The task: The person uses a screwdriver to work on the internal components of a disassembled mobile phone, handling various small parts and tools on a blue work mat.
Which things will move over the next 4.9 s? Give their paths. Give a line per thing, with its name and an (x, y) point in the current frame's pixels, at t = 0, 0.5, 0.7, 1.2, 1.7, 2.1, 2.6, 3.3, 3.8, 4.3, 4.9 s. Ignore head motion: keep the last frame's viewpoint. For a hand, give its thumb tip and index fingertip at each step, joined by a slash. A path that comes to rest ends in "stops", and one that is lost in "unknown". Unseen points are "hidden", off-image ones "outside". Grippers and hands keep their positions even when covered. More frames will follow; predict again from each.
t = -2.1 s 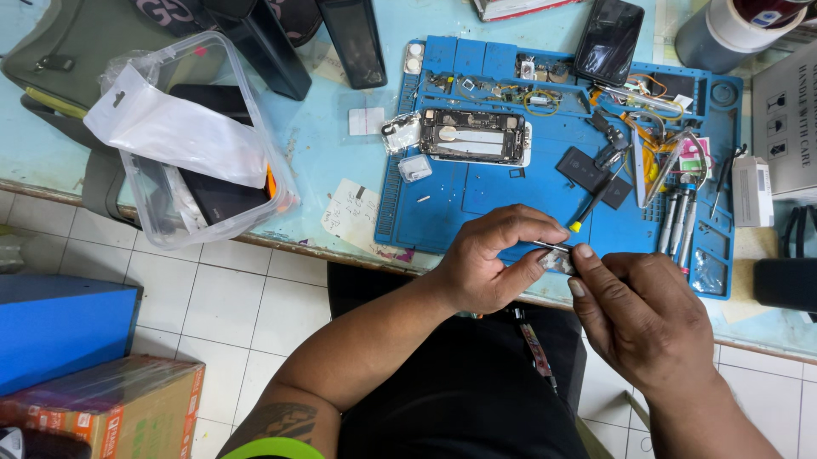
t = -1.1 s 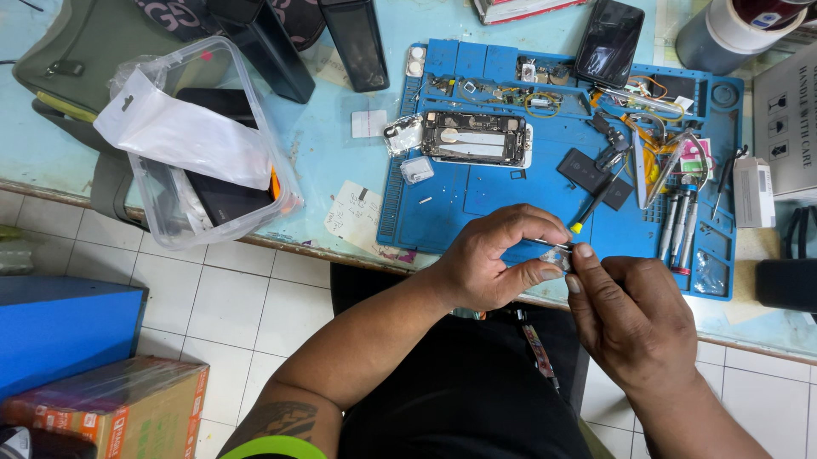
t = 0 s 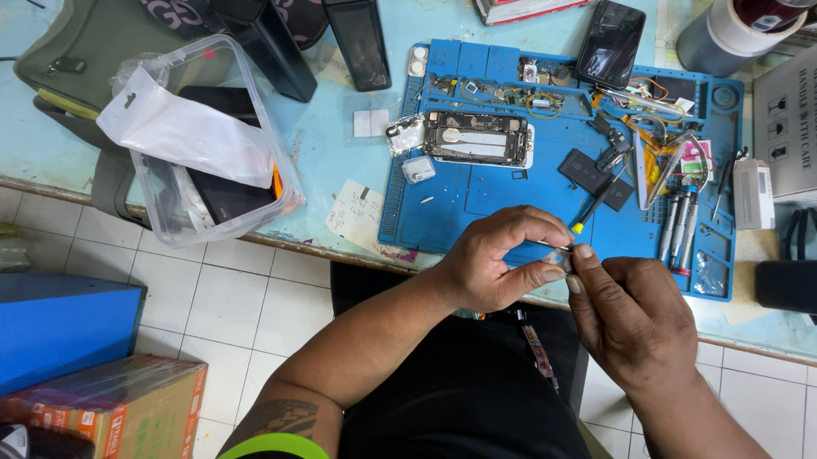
thin dark phone screen assembly: (557, 249) (555, 249) (554, 248) (557, 247) (562, 224) (560, 224) (553, 234) (558, 236) (556, 242) stops
left hand: (561, 275)/(561, 242) (560, 276)/(560, 241) (561, 277)/(562, 238) (563, 265)/(563, 235) (569, 246)/(573, 200) (567, 245)/(570, 195) (559, 255)/(572, 214) (551, 274)/(566, 224) (552, 265)/(565, 233) (549, 264)/(564, 233) (549, 272)/(559, 239)
right hand: (573, 274)/(577, 247) (574, 276)/(577, 250) (575, 279)/(578, 249) (579, 275)/(582, 250) (593, 238)/(589, 225) (595, 243)/(596, 225) (569, 263)/(570, 236) (566, 258)/(569, 237) (558, 264)/(560, 244) (556, 263)/(558, 243) (563, 272)/(560, 245)

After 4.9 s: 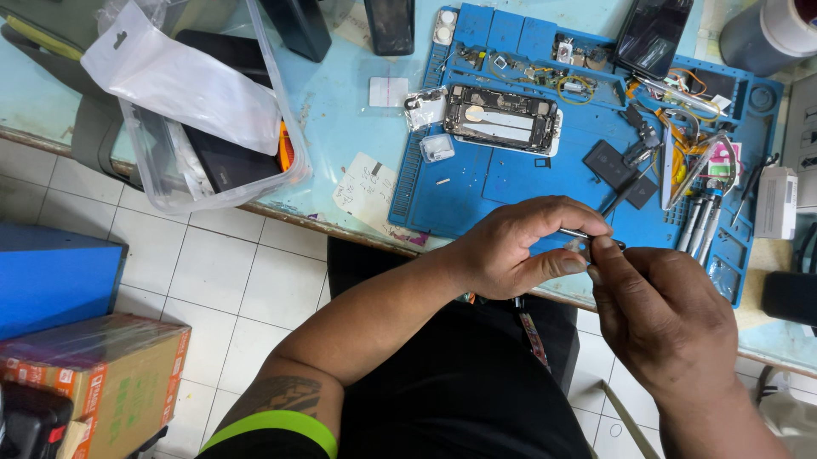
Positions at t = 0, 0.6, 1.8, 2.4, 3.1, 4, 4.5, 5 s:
thin dark phone screen assembly: (588, 238) (584, 238) (576, 240) (575, 245) (576, 243) (571, 238) stops
left hand: (582, 266)/(595, 233) (583, 268)/(598, 231) (585, 267)/(597, 235) (585, 272)/(593, 239) (587, 272)/(595, 239) (553, 240)/(570, 232) stops

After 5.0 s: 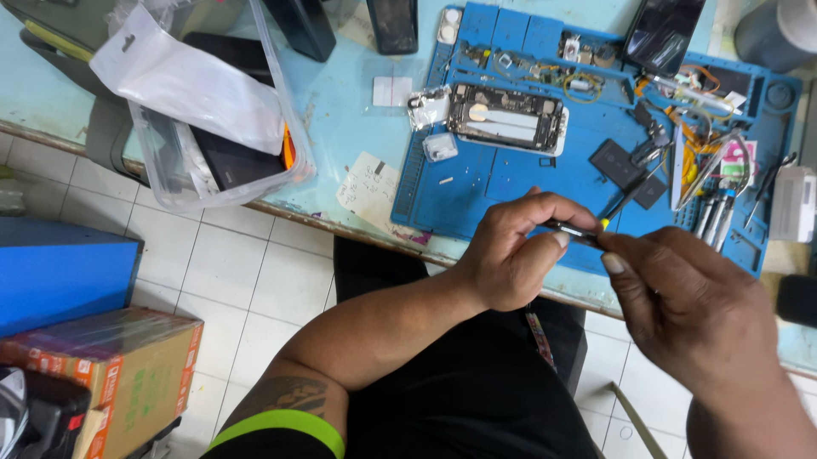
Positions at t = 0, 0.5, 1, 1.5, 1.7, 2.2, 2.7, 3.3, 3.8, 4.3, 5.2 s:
left hand: (555, 238)/(583, 232) (560, 233)/(585, 226) (559, 230)/(586, 216) (577, 243)/(592, 220) (576, 245)/(596, 220) (567, 256)/(594, 215) (576, 261)/(595, 223) (575, 256)/(595, 227) (574, 250)/(596, 230) (574, 250)/(593, 232) (595, 260)/(604, 220)
right hand: (605, 258)/(611, 238) (605, 242)/(611, 230) (608, 257)/(621, 238) (585, 255)/(588, 232) (589, 252)/(592, 229) (589, 255)/(594, 229) (588, 253)/(597, 231) (586, 254)/(594, 232) (585, 255)/(592, 230) (583, 255)/(591, 229) (611, 235)/(617, 228)

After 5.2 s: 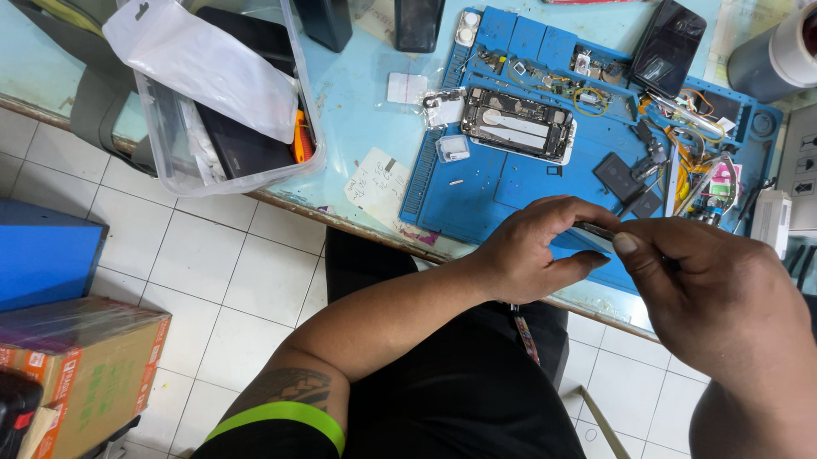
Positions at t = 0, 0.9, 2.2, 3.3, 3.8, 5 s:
right hand: (622, 239)/(626, 233) (625, 273)/(644, 250) (619, 267)/(635, 249) (614, 267)/(630, 249) (611, 262)/(626, 249) (616, 266)/(629, 242)

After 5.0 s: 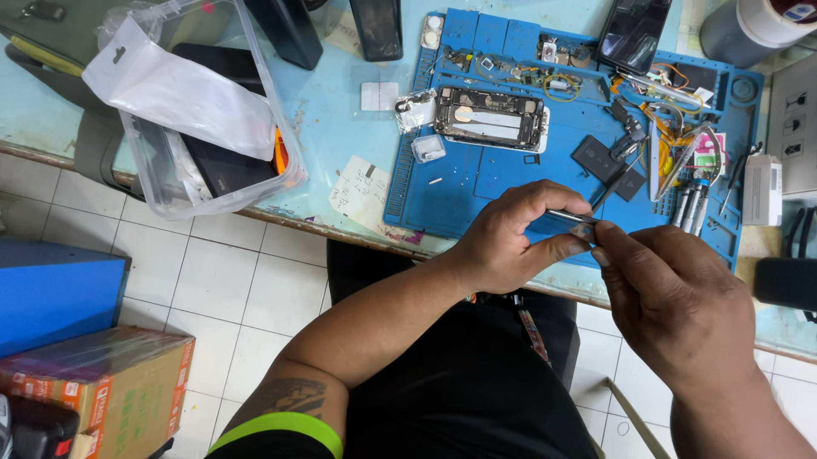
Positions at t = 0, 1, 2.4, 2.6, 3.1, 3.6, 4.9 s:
left hand: (587, 250)/(583, 211) (582, 241)/(583, 209) (554, 237)/(574, 221) (553, 238)/(572, 221) (553, 232)/(573, 216) (555, 228)/(568, 217) (561, 229)/(574, 211)
right hand: (598, 253)/(605, 228) (601, 249)/(604, 227) (597, 262)/(598, 238) (596, 264)/(596, 237) (599, 243)/(600, 229) (601, 232)/(603, 226) (581, 243)/(590, 219)

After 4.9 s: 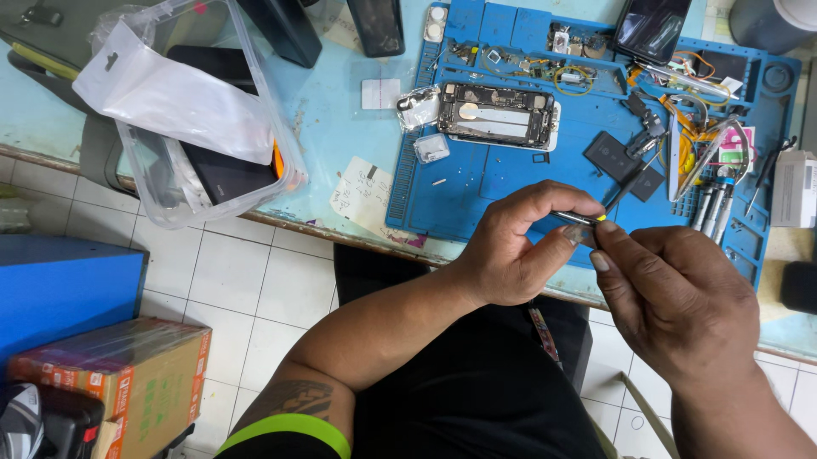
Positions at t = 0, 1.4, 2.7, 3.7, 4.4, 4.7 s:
left hand: (573, 233)/(587, 215) (579, 246)/(588, 220) (572, 240)/(590, 211) (562, 233)/(590, 213) (561, 227)/(583, 216) (556, 225)/(582, 215)
right hand: (594, 249)/(604, 225) (585, 248)/(596, 226) (601, 232)/(611, 229) stops

